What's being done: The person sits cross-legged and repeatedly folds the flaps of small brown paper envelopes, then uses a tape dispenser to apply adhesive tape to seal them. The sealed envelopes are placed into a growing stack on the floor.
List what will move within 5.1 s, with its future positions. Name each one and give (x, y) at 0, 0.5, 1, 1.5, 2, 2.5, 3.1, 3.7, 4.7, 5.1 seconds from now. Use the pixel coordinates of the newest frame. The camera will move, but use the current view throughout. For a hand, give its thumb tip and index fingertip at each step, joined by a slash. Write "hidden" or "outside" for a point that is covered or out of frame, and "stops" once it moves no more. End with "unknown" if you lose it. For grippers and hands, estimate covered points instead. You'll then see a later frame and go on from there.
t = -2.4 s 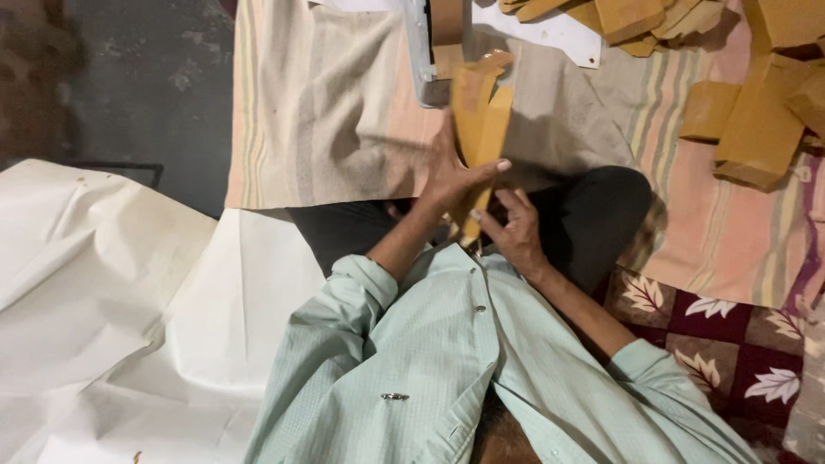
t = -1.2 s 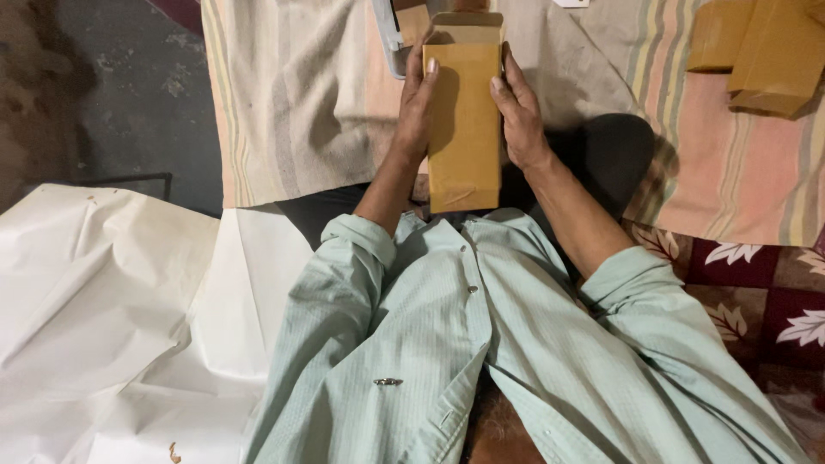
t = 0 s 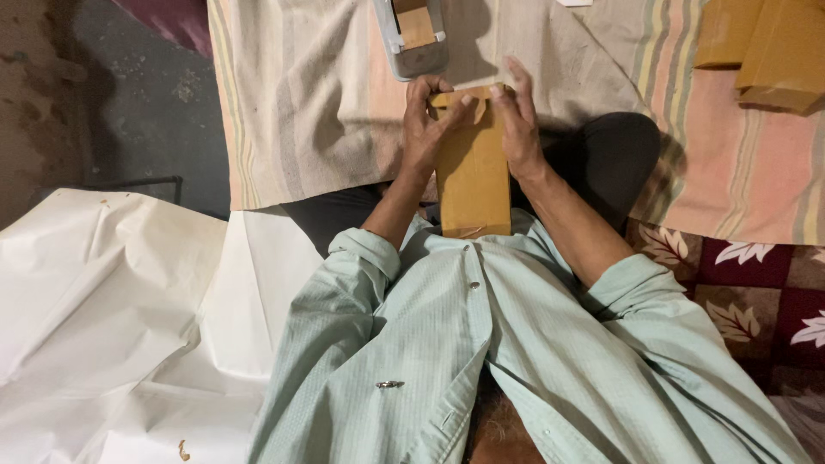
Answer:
brown paper box envelope: (472, 162) (467, 167) (438, 149) (437, 142) (442, 137) (443, 139) (448, 144) (445, 145) (446, 152) (447, 154)
strip of brown tape: (415, 27) (415, 27) (411, 35) (402, 44) (415, 66) (426, 82) (440, 94) (431, 96) (439, 111) (438, 115)
left hand: (463, 98)/(448, 95) (462, 120)/(433, 100) (441, 95)/(418, 66) (439, 92)/(418, 67) (432, 101)/(418, 68) (429, 98)/(411, 67) (432, 109)/(417, 85) (437, 113)/(420, 87) (439, 127)/(436, 94) (444, 121)/(433, 104)
right hand: (504, 96)/(500, 75) (479, 108)/(474, 99) (421, 23)/(442, 42) (425, 38)/(427, 52) (430, 74)/(434, 80) (438, 91)/(442, 94) (454, 92)/(477, 61) (442, 88)/(455, 91) (442, 122)/(479, 93) (459, 137)/(487, 97)

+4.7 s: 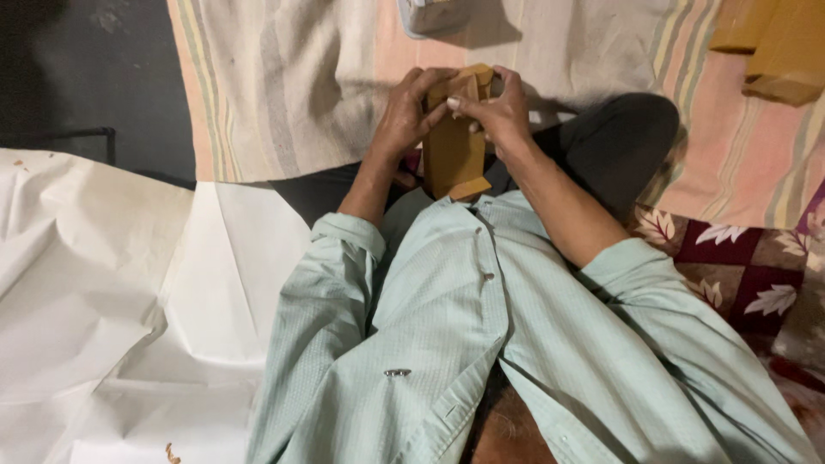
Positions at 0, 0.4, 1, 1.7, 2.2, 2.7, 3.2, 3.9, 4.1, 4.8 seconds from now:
brown paper box envelope: (455, 134) (454, 134) (452, 136) (457, 132) (469, 101) (480, 97) (494, 100) (503, 103) (500, 105) (483, 115)
strip of brown tape: (463, 93) (457, 95) (456, 94) (428, 96) (408, 98) (417, 96) (427, 96) hidden hidden hidden
left hand: (451, 105)/(453, 68) (458, 100)/(446, 77) (453, 94)/(443, 83) (458, 91)/(427, 73) (399, 69)/(394, 83) (424, 90)/(400, 83) (455, 93)/(406, 76) (438, 77)/(423, 93) (442, 78)/(424, 93) (426, 96)/(408, 86)
right hand: (454, 99)/(493, 66) (466, 115)/(499, 69) (462, 109)/(488, 78) (466, 101)/(463, 82) (539, 84)/(523, 89) (545, 81)/(541, 87) (556, 88)/(553, 86) (567, 93)/(565, 97) (562, 95)/(559, 101) (558, 128)/(579, 56)

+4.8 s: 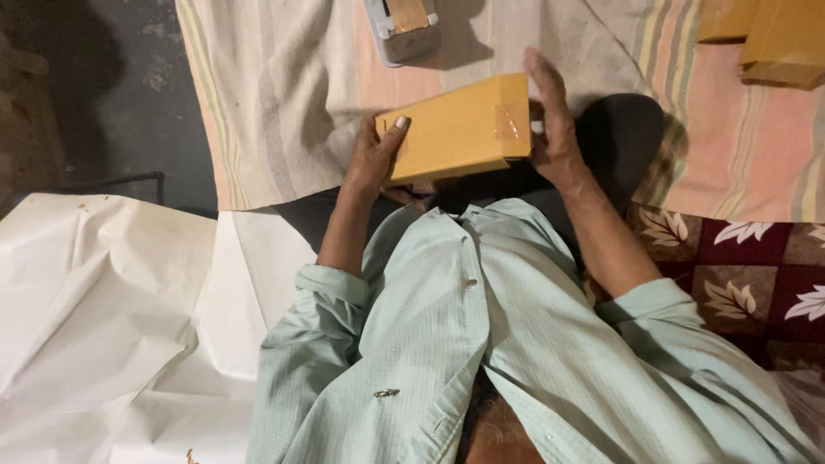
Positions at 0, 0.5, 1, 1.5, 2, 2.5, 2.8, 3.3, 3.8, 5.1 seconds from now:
brown paper box envelope: (454, 126) (449, 125) (459, 137) (461, 135) (450, 136) (449, 127) (431, 97) (416, 92) (419, 98) (417, 86)
left hand: (405, 116)/(393, 109) (378, 105)/(397, 103) (402, 103)/(402, 117) (397, 105)/(397, 121) (391, 110)/(392, 132) (394, 100)/(394, 119) (391, 71)/(373, 77) (464, 114)/(475, 37) (473, 120)/(473, 49) (413, 107)/(358, 80)
right hand: (511, 130)/(525, 62) (490, 111)/(502, 102) (525, 94)/(509, 77) (530, 108)/(525, 76) (519, 120)/(502, 71) (519, 103)/(513, 50) (492, 66)/(486, 43) (483, 59)/(481, 23) (488, 59)/(484, 23) (468, 79)/(486, 43)

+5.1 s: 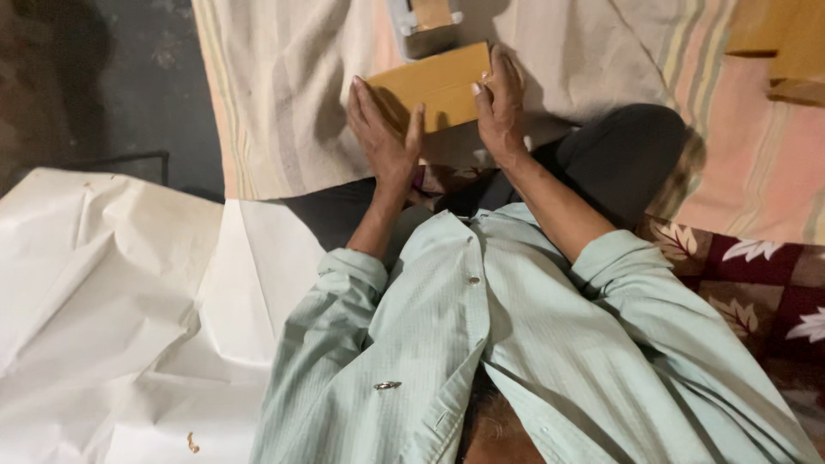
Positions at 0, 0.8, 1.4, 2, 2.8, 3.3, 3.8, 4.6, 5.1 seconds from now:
brown paper box envelope: (429, 92) (431, 100) (434, 97) (444, 122) (440, 107) (449, 123) (455, 125) (469, 128) (460, 124)
left hand: (425, 112)/(372, 83) (381, 130)/(369, 112) (396, 137)/(369, 108) (414, 130)/(384, 110) (409, 101)/(362, 72) (403, 82)/(381, 87) (435, 114)/(389, 80) (450, 160)/(437, 134) (365, 115)/(383, 108)
right hand: (481, 86)/(501, 51) (475, 87)/(490, 51) (485, 83)/(492, 46) (521, 77)/(499, 53) (495, 102)/(510, 54) (509, 90)/(508, 86) (519, 84)/(516, 93) (538, 94)/(506, 71) (519, 134)/(525, 63)

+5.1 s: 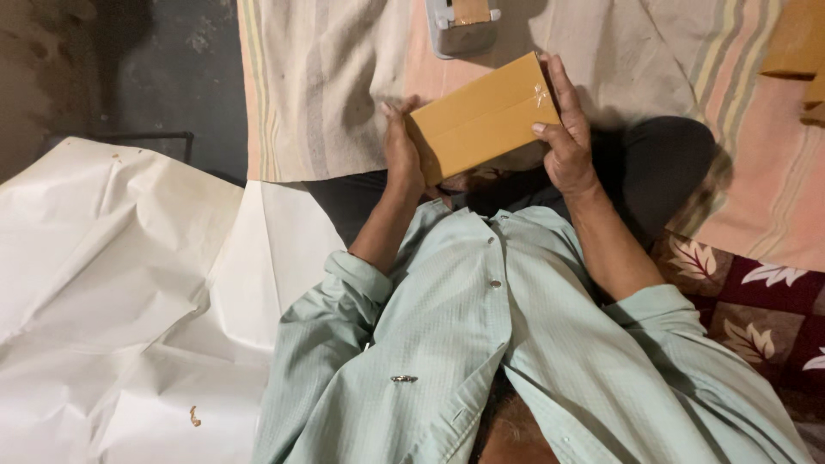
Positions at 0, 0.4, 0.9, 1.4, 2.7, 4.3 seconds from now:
brown paper box envelope: (481, 119) (464, 114) (494, 99) (473, 122) (497, 106) hidden
left hand: (386, 104)/(403, 99) (373, 107)/(399, 87) (424, 115)/(427, 98) (422, 97)/(410, 90) (413, 99)/(413, 84) (463, 148)/(448, 163)
right hand: (541, 130)/(552, 59) (524, 94)/(517, 72) (558, 83)/(546, 68) (529, 93)/(529, 68) (562, 111)/(549, 107) outside

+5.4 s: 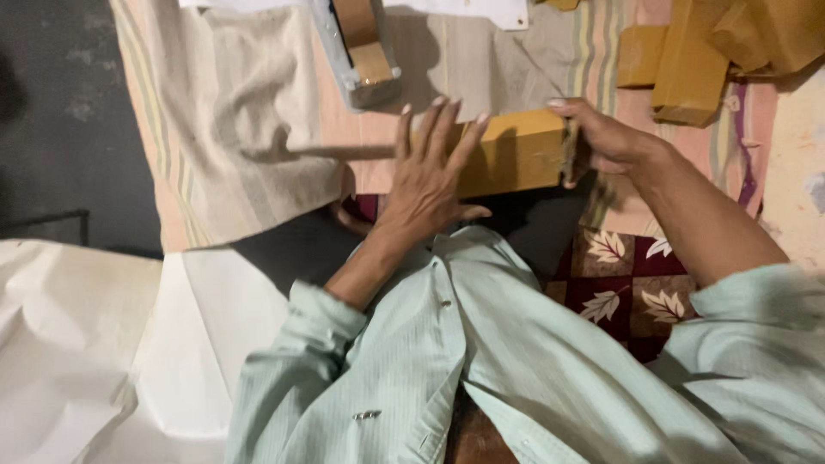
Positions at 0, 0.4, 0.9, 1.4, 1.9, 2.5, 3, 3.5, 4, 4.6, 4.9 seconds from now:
brown paper box envelope: (496, 153) (407, 181) (407, 185) (407, 191) (402, 189) (402, 176) (422, 168) (414, 176) (402, 170) (425, 159) (443, 176)
left hand: (479, 214)/(469, 129) (439, 215)/(393, 139) (437, 220)/(413, 140) (436, 221)/(403, 145) (437, 220)/(414, 137) (355, 146)/(361, 151) (352, 182)/(342, 155) (361, 190)/(338, 162) (381, 183)/(327, 161) (382, 178)/(352, 157) (394, 183)/(380, 167)
right hand: (558, 103)/(541, 121) (446, 152)/(436, 143) (445, 144)/(433, 148) (438, 152)/(417, 129) (429, 159)/(417, 119) (436, 206)/(448, 157) (499, 179)/(491, 135) (488, 160)/(469, 138) (463, 161)/(462, 120) (484, 149)/(477, 134) (468, 137)/(467, 130)

